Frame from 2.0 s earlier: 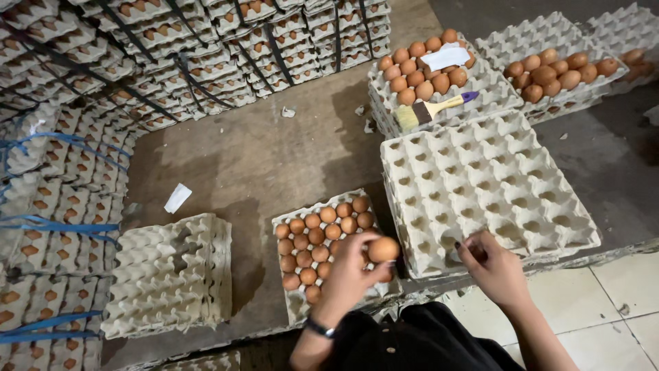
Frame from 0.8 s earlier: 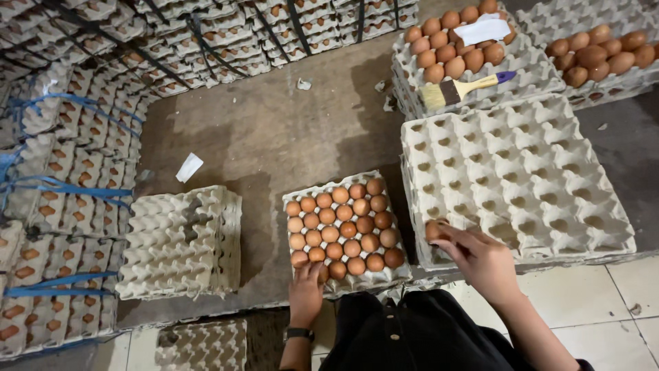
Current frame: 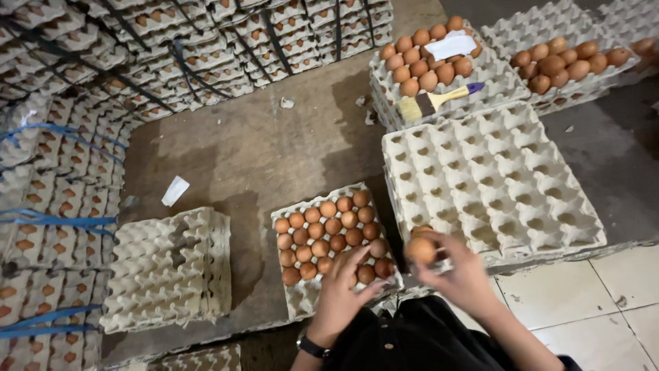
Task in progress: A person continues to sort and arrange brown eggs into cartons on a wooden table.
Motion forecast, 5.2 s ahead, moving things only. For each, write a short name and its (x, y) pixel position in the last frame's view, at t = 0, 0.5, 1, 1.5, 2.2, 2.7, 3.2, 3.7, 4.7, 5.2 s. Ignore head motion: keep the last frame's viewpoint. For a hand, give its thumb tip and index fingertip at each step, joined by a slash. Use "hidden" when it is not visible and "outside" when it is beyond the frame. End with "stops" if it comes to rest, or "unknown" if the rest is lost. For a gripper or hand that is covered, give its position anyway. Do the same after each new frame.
brown egg: (420, 250) (452, 232) stops
brown egg: (349, 279) (349, 279) (347, 278) (371, 275) (478, 228) stops
brown egg: hidden hidden hidden hidden (330, 285) (328, 283) (412, 263) (506, 221) stops
brown egg: (366, 273) (366, 273) (366, 273) (366, 273) (366, 273) (366, 273) (366, 273) (366, 272) (429, 258) (535, 215)
left hand: (384, 290)/(368, 251) (346, 296)/(339, 277) (350, 294)/(342, 281) (378, 299)/(363, 274) (339, 301)/(333, 277) (328, 298)/(330, 281) (408, 292)/(408, 258) (373, 289)/(368, 268) (417, 298)/(404, 255) (387, 286)/(381, 266)
right hand: (414, 274)/(420, 242) (459, 249)/(465, 229) (466, 247)/(468, 229) (416, 287)/(412, 252) (489, 238)/(490, 226) (488, 241)/(484, 231) (406, 284)/(413, 255) (509, 240)/(515, 218) (432, 281)/(424, 250) (544, 239)/(549, 213)

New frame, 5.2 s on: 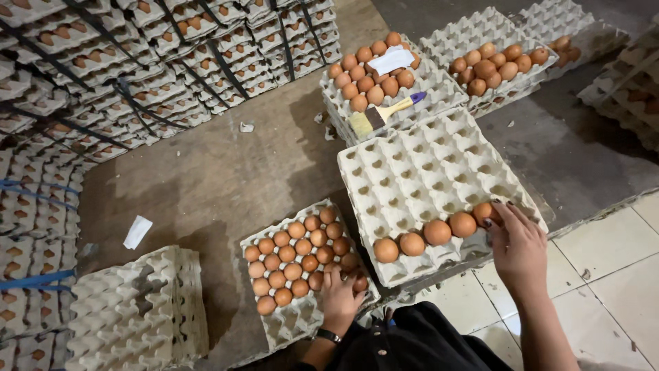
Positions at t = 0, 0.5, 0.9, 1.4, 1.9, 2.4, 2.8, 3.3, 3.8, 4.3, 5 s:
brown egg with white mark: (358, 282) (353, 284) (434, 242) (512, 205) (519, 205) stops
pale brown egg: (349, 262) (349, 262) (349, 262) (349, 262) (349, 262) (346, 263) (375, 224) stops
brown egg: (333, 271) (333, 271) (333, 271) (333, 271) (333, 271) (333, 271) (333, 271) (333, 271) (322, 273) (402, 215) (403, 218)
left hand: (365, 299)/(357, 280) (359, 302)/(348, 277) (381, 311)/(355, 256) (321, 332)/(277, 303) (322, 328)/(281, 303) stops
right hand: (497, 235)/(498, 209) (479, 245)/(476, 232) (434, 266)/(433, 241) (522, 224)/(509, 210) (341, 307)/(327, 276) (357, 281)/(343, 268) (383, 232)/(384, 219) (329, 284)/(320, 267) (333, 290)/(320, 272) (416, 227)/(410, 213) (330, 292)/(321, 275)

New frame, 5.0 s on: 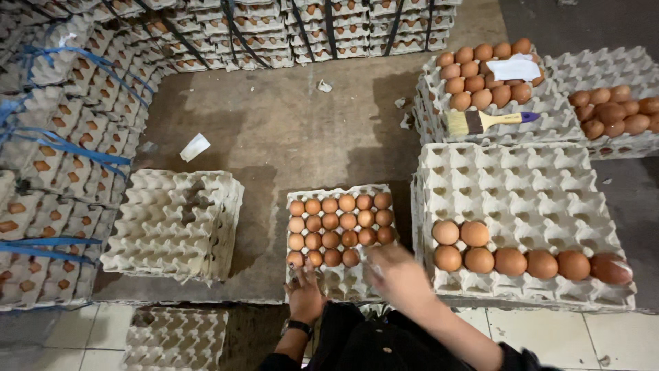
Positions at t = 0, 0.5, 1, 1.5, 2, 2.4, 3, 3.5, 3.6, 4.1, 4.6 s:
brown egg: (350, 258) (350, 257) (503, 233) stops
dark brown egg: (385, 235) (385, 235) (385, 235) (385, 235) (388, 234) (367, 251) (534, 236) stops
brown egg: (333, 258) (333, 258) (333, 258) (333, 258) (333, 258) (333, 258) (333, 258) (333, 261) (334, 260) (363, 253) (566, 238)
left hand: (334, 303)/(309, 262) (335, 303)/(311, 262) (334, 304)/(312, 271) (334, 301)/(310, 261) (337, 302)/(311, 262) (333, 301)/(311, 262) (336, 303)/(312, 264) (339, 303)/(312, 266) (335, 303)/(313, 264) (332, 303)/(308, 269) (309, 272)/(314, 258)
right hand: (370, 275)/(368, 256) (348, 274)/(357, 251) (513, 249)/(511, 235) (380, 270)/(363, 238) (383, 244)/(380, 236) (375, 269)/(375, 250) (536, 250)/(533, 234) (336, 275)/(331, 258) (340, 274)/(328, 254) (361, 273)/(372, 247) (588, 266)/(577, 241)

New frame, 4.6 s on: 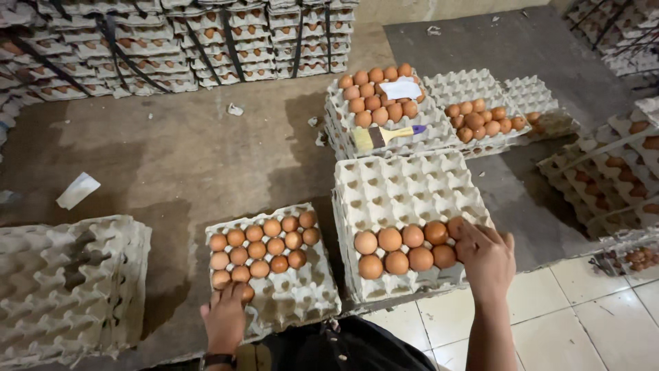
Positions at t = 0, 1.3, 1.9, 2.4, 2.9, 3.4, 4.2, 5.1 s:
brown egg: (245, 293) hidden (480, 227) stops
brown egg: (220, 299) (220, 299) (224, 301) (339, 236) (364, 220) stops
brown egg: (220, 279) (220, 279) (220, 279) (220, 279) (220, 279) (221, 281) (355, 196) (360, 196)
left hand: (240, 306)/(243, 290) (275, 277)/(264, 257) (234, 307)/(218, 298) (348, 254)/(345, 230) (330, 244)/(329, 227) (234, 290)/(217, 287) (358, 215)/(360, 193) (252, 288)/(238, 277)
right hand: (475, 247)/(465, 228) (461, 232)/(472, 230) (489, 230)/(495, 222) (372, 255)/(364, 247) (409, 233)/(411, 224) (412, 231)/(411, 226) stops

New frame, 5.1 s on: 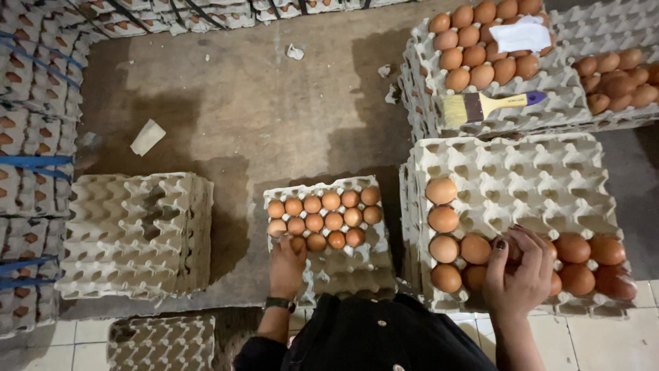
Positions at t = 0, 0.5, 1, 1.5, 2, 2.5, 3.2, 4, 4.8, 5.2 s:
brown egg: (297, 243) (429, 168) (438, 163) stops
brown egg: (316, 242) (316, 242) (316, 242) (316, 242) (316, 243) (459, 220) (471, 218) stops
dark brown egg: (336, 240) (336, 240) (336, 240) (336, 240) (336, 240) (336, 240) (336, 235) (420, 200) (468, 187) (468, 187)
left hand: (306, 255)/(292, 243) (430, 189)/(431, 163) (430, 181)/(449, 163) (326, 253)/(321, 238) (320, 259)/(315, 239) (462, 251)/(467, 220) (350, 244)/(329, 236) (429, 223)/(421, 195) (358, 247)/(357, 229) (350, 248)/(352, 233)
right hand: (510, 246)/(513, 239) (507, 248)/(511, 238) (502, 249)/(508, 237) (505, 249)/(513, 239) (506, 251)/(510, 240) (507, 253)/(510, 242) (509, 254)/(511, 245) (490, 251)/(501, 239) (493, 252)/(502, 242) (495, 256)/(502, 243)

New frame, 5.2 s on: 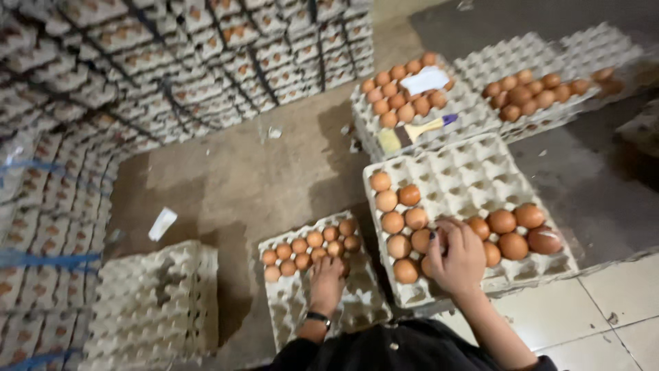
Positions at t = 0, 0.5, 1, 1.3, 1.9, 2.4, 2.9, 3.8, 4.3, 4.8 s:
brown egg: (341, 266) (353, 213) (404, 176) stops
pair of brown eggs: (344, 245) hidden hidden hidden (347, 237) (365, 199) (436, 200) stops
left hand: (341, 282)/(341, 267) (360, 229)/(347, 211) (396, 193)/(399, 180) (354, 231)/(350, 218) (349, 250)/(351, 224) (378, 227)/(367, 206) (440, 229)/(443, 205) (446, 233)/(447, 206) (336, 234)/(332, 219) (337, 265)/(338, 251)
right hand: (437, 241)/(439, 230) (438, 243)/(440, 230) (438, 244)/(441, 231) (438, 244)/(441, 232) (439, 245)/(439, 232) (460, 269)/(460, 244) (461, 266)/(468, 246) (457, 261)/(463, 244) (458, 258)/(463, 244) (456, 254)/(457, 241)

